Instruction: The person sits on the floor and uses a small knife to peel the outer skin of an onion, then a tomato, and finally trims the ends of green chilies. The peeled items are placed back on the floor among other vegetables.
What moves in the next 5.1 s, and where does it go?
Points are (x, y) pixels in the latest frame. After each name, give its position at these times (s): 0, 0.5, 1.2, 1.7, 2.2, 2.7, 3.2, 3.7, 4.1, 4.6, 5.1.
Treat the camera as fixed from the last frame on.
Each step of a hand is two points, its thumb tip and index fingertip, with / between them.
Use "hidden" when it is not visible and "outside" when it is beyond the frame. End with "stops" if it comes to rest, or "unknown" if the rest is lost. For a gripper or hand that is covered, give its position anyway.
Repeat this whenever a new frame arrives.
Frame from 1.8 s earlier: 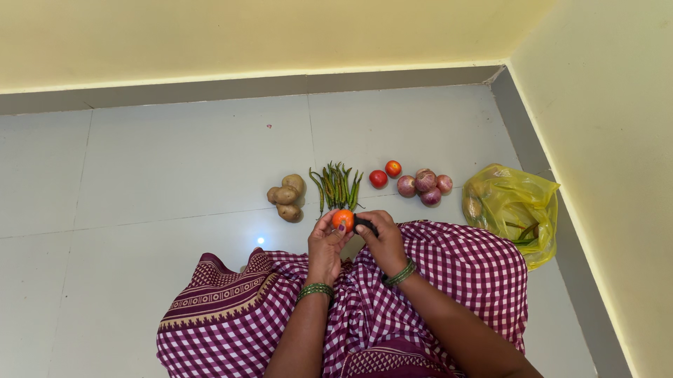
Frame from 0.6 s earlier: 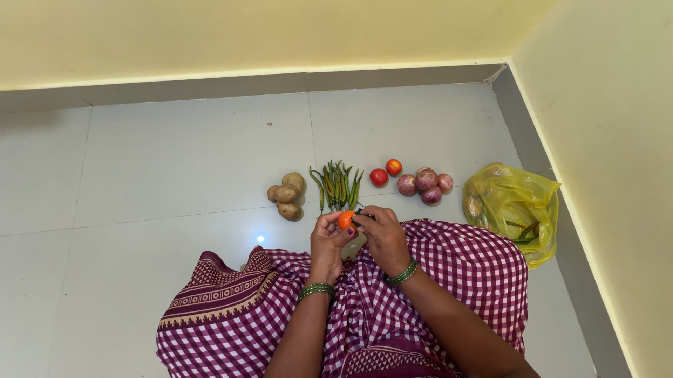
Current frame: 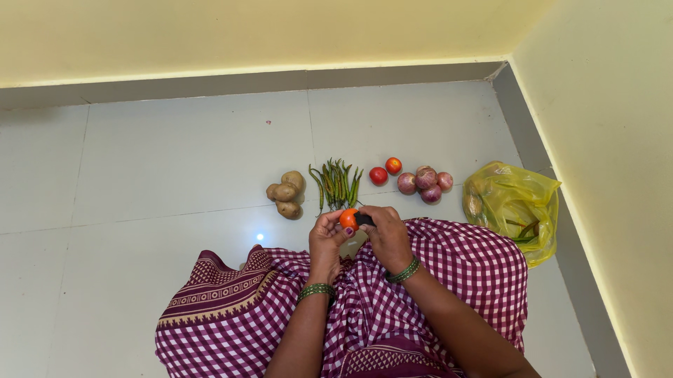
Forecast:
left hand: (352, 229)/(344, 211) (351, 232)/(345, 214) (351, 230)/(343, 213) (352, 231)/(345, 206) (347, 225)/(336, 209) (350, 230)/(343, 212) (349, 231)/(346, 211) (339, 222)/(339, 211) (349, 229)/(348, 212) (339, 223)/(338, 208) (345, 229)/(340, 210)

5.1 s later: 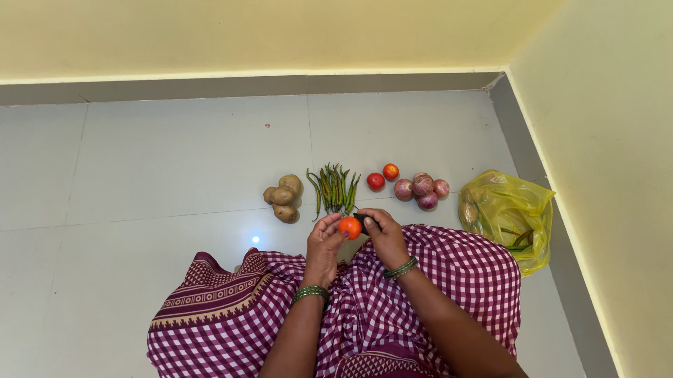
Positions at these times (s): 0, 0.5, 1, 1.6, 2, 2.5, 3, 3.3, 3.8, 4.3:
small black cloth: (367, 222) (352, 222) (366, 221) (354, 225) (361, 226) (365, 220) (360, 226) (353, 226) (363, 227) (351, 226)
left hand: (345, 233)/(340, 214) (345, 231)/(344, 212) (345, 231)/(340, 211) (356, 243)/(352, 221) (344, 225)/(338, 211) (348, 229)/(346, 213) (343, 226)/(338, 212) (353, 238)/(350, 216) (344, 227)/(337, 212) (352, 236)/(346, 212)

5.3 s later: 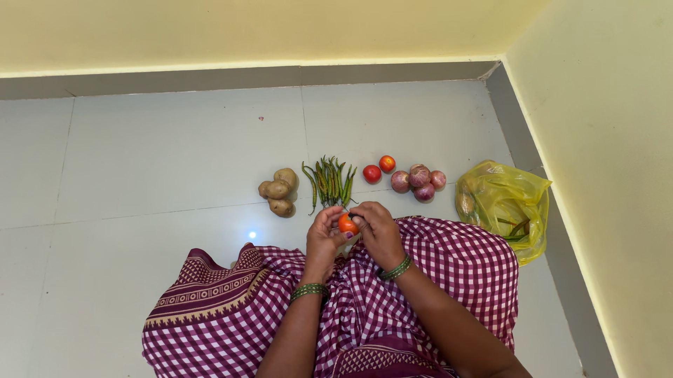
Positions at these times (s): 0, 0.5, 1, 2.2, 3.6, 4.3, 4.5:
orange-red tomato: (348, 225) (341, 216) (347, 223) (338, 219) (342, 224) (338, 226) (332, 230)
small black cloth: (354, 217) (359, 224) (354, 217) (354, 237) (351, 246) (354, 229) (352, 233)
left hand: (351, 234)/(343, 207) (340, 222)/(334, 201) (348, 236)/(345, 205) (344, 230)/(335, 208) (345, 234)/(334, 215) (340, 234)/(326, 214) (338, 240)/(326, 220)
right hand: (355, 218)/(353, 209) (357, 218)/(356, 209) (355, 218)/(352, 210) (362, 217)/(350, 220) (357, 222)/(349, 223) (347, 231)/(341, 217) (345, 236)/(338, 228)

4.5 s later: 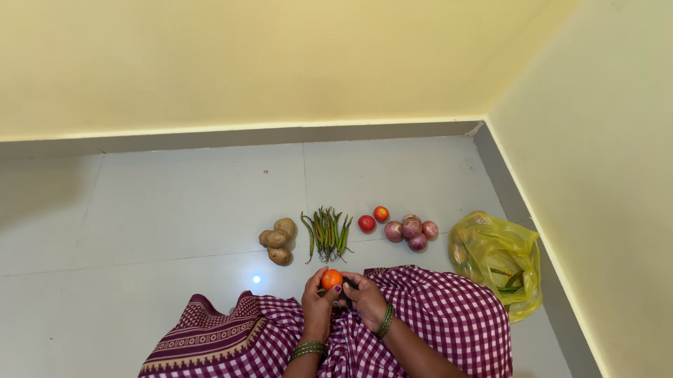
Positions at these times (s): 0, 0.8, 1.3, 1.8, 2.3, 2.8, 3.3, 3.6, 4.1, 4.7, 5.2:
orange-red tomato: (331, 279) (338, 286) (342, 288) (347, 287) (344, 290) (340, 283) (342, 283) (339, 283) (339, 288) (340, 288) (346, 289)
small black cloth: (350, 282) (377, 278) (358, 287) (361, 274) (345, 283) (347, 280) (355, 277) (342, 286) (346, 288) (351, 289) (359, 278)
left hand: (337, 289)/(326, 269) (345, 299)/(334, 276) (353, 299)/(342, 274) (358, 298)/(346, 273) (355, 296)/(348, 273) (350, 293)/(340, 270) (352, 293)/(340, 270) (347, 292)/(338, 269) (348, 294)/(340, 273) (347, 297)/(341, 275) (356, 299)/(343, 276)
right hand: (344, 284)/(338, 277) (377, 277)/(376, 269) (354, 292)/(354, 277) (355, 276)/(358, 264) (345, 284)/(344, 273) (345, 286)/(347, 276) (348, 278)/(351, 269) (339, 291)/(340, 280) (340, 291)/(340, 279) (342, 291)/(343, 283) (353, 276)/(355, 270)

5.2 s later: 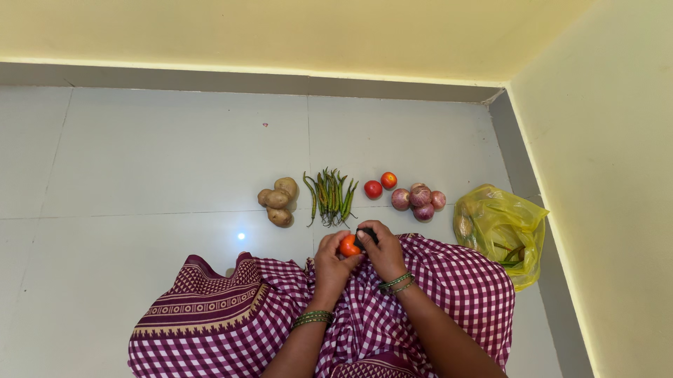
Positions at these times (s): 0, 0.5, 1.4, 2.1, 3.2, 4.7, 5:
orange-red tomato: (350, 246) (353, 250) (349, 244) (365, 210) (368, 163) (374, 172) (374, 172)
small black cloth: (366, 236) (363, 237) (370, 239) (378, 209) hidden (352, 185) (356, 184)
left hand: (360, 257)/(349, 232) (361, 261)/(354, 236) (359, 255)/(346, 231) (347, 258)/(342, 229) (361, 267)/(362, 253) stops
right hand: (360, 233)/(362, 227) (355, 237)/(357, 229) (359, 238)/(358, 236) (360, 223)/(366, 203) (367, 175)/(371, 161) (351, 192)/(350, 184) (352, 201)/(354, 196)

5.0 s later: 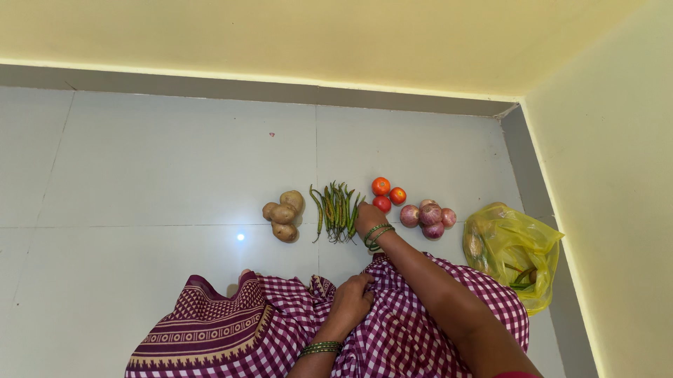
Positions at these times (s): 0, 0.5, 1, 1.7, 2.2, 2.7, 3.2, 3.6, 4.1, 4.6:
small black cloth: (365, 201) (372, 200) (548, 269) hidden hidden (553, 304) (415, 303) (399, 253) hidden hidden
few green chilies: (523, 277) (523, 277) (523, 277) hidden hidden (562, 282) (396, 275) (365, 266) (360, 242) (363, 246)
left hand: (370, 294)/(370, 278) (370, 295)/(371, 279) (357, 295)/(358, 282) (346, 299)/(346, 287) (348, 299)/(347, 287) (347, 298)/(347, 285) (354, 288)/(363, 264) (339, 274)/(339, 271) (339, 263)/(345, 263) (346, 270)/(351, 271)
right hand: (360, 218)/(362, 212) (367, 204)/(365, 192) (546, 252)/(547, 250) (503, 283)/(501, 267) (502, 294)/(505, 287) (560, 278)/(550, 269) (393, 280)/(379, 278) (388, 252)/(386, 248) (373, 274)/(358, 268) (360, 269)/(365, 258)

